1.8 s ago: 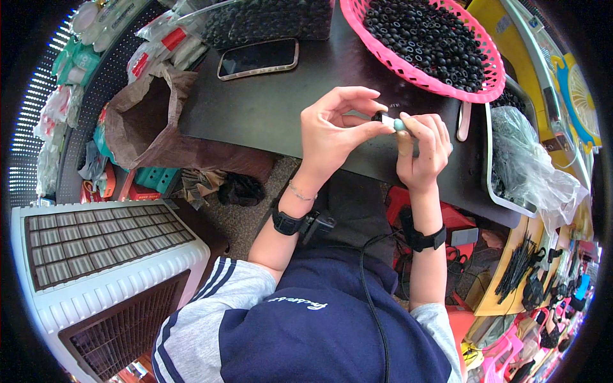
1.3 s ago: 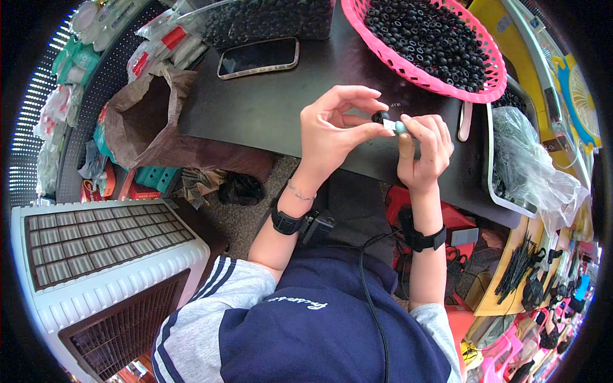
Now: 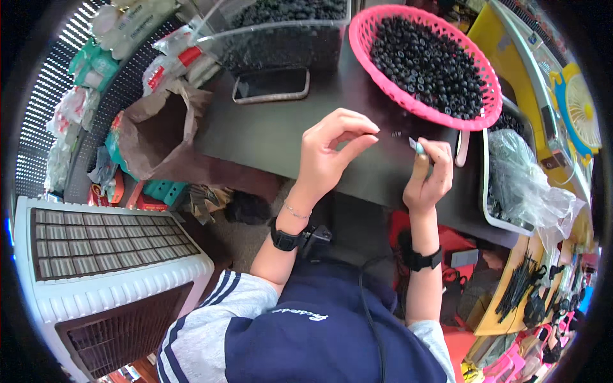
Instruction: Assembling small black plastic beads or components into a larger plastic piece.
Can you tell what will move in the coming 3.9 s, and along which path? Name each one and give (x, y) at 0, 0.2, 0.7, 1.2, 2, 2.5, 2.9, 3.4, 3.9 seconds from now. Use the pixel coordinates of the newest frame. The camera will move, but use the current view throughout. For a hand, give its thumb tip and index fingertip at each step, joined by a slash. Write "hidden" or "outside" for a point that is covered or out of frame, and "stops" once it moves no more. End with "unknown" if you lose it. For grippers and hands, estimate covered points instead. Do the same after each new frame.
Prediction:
teal craft knife: (420, 148) (418, 146) (434, 156) (436, 155) (403, 156) (402, 153) stops
left hand: (369, 135)/(370, 126) (301, 34)/(303, 26) (438, 86)/(448, 72) (446, 91)/(452, 83) (384, 151)/(391, 134) (384, 156)/(389, 132) (384, 158)/(385, 134) stops
right hand: (418, 145)/(422, 135) (416, 147)/(421, 138) (424, 157)/(438, 149) (427, 155)/(439, 147) (398, 158)/(411, 148) (396, 155)/(410, 148) stops

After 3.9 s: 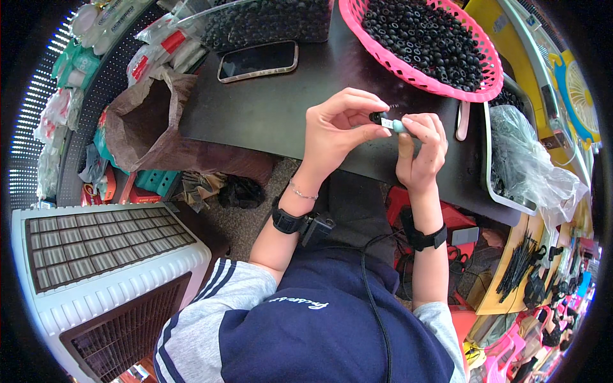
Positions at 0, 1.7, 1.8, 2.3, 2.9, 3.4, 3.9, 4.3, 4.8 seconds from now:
teal craft knife: (398, 126) (414, 125) (416, 123) (428, 120) (437, 113) (447, 109) (455, 113) (456, 115) (459, 116)
left hand: (386, 132)/(384, 106) (389, 129)/(385, 106) (387, 126)/(383, 104) (349, 87)/(344, 81) (376, 4)/outside (401, 51)/(408, 50) (442, 35)/(445, 27) (427, 100)/(429, 87) (419, 162)/(441, 151)
right hand: (393, 129)/(407, 120) (406, 127)/(419, 120) (410, 125)/(423, 118) (425, 122)/(432, 116) (435, 118)/(439, 111) (447, 115)/(448, 107) (456, 120)/(454, 111) (458, 123)/(456, 114) (460, 123)/(458, 115)

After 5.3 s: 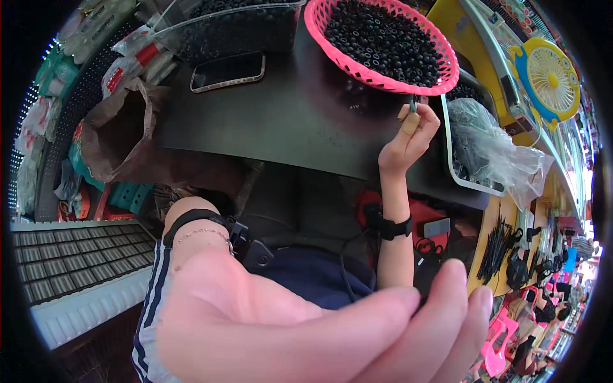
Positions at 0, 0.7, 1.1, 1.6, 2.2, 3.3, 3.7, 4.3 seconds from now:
teal craft knife: (413, 107) (421, 105) (429, 110) (371, 119) (361, 123) (356, 125) stops
left hand: (435, 380)/(450, 380) (460, 319)/(479, 311) (440, 261)/(455, 237) (342, 126)/(333, 103) (341, 125)/(335, 95) (342, 130)/(339, 107) (341, 130)/(337, 108) (338, 131)/(333, 111)
right hand: (414, 112)/(414, 105) (423, 112)/(421, 105) (434, 114)/(429, 110) (373, 122)/(373, 116) (361, 125)/(365, 117) (355, 129)/(363, 116) (355, 129)/(363, 116) (351, 131)/(355, 116)

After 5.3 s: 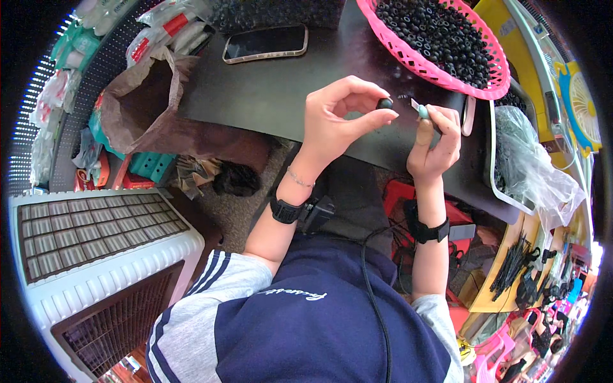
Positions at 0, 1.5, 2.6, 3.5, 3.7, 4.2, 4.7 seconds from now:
teal craft knife: (422, 112) (434, 118) (404, 115) (399, 115) (399, 115) (399, 115) (417, 117)
left hand: (386, 115)/(381, 96) (429, 69)/(437, 64) (385, 114)/(387, 94) (384, 116)/(385, 97) stops
right hand: (419, 115)/(430, 107) (429, 119)/(440, 111) (403, 121)/(410, 107) (399, 126)/(404, 108) unknown

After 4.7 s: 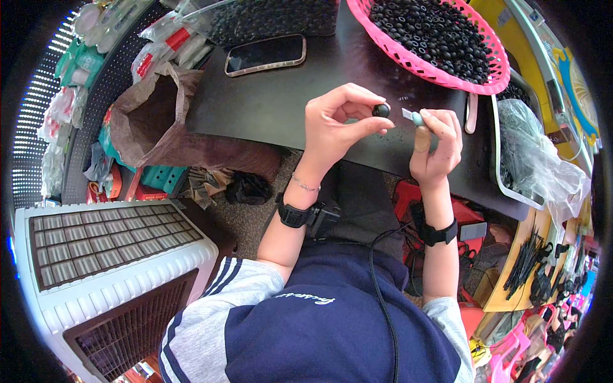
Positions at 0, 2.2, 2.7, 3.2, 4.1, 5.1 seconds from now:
teal craft knife: (417, 119) (437, 122) (450, 126) (437, 119) (407, 120) (405, 120)
small black plastic bead: hidden hidden hidden (410, 68) (386, 110) (384, 112)
left hand: (385, 122)/(380, 102) outside (446, 78)/(450, 73) (408, 80)/(411, 57) (384, 121)/(391, 97) (386, 124)/(389, 99)
right hand: (411, 123)/(422, 111) (422, 119)/(441, 114) (435, 118)/(454, 116) (434, 122)/(441, 111) (405, 126)/(414, 112) (402, 126)/(407, 111)

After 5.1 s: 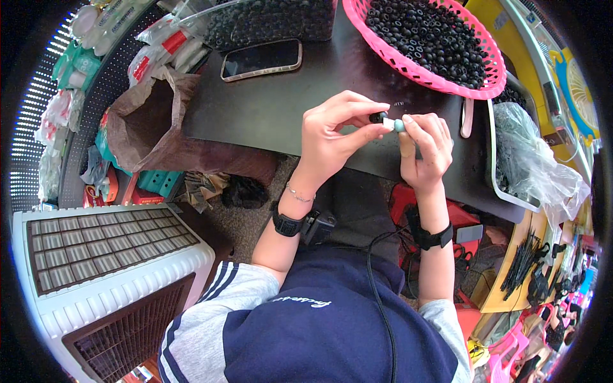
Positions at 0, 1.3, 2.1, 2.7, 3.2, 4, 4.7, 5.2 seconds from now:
teal craft knife: (399, 125) (407, 126) (403, 127) (401, 127) (399, 127) (396, 125) (418, 119) (423, 114)
small black plastic bead: (378, 118) (380, 116) (381, 116) (381, 117) (379, 117) (374, 120) (368, 110) hidden
left hand: (380, 130)/(383, 105) (378, 119)/(376, 104) (381, 131)/(383, 106) (380, 129)/(387, 105) (383, 134)/(386, 106) (382, 130)/(381, 110) (373, 116)/(368, 101) outside

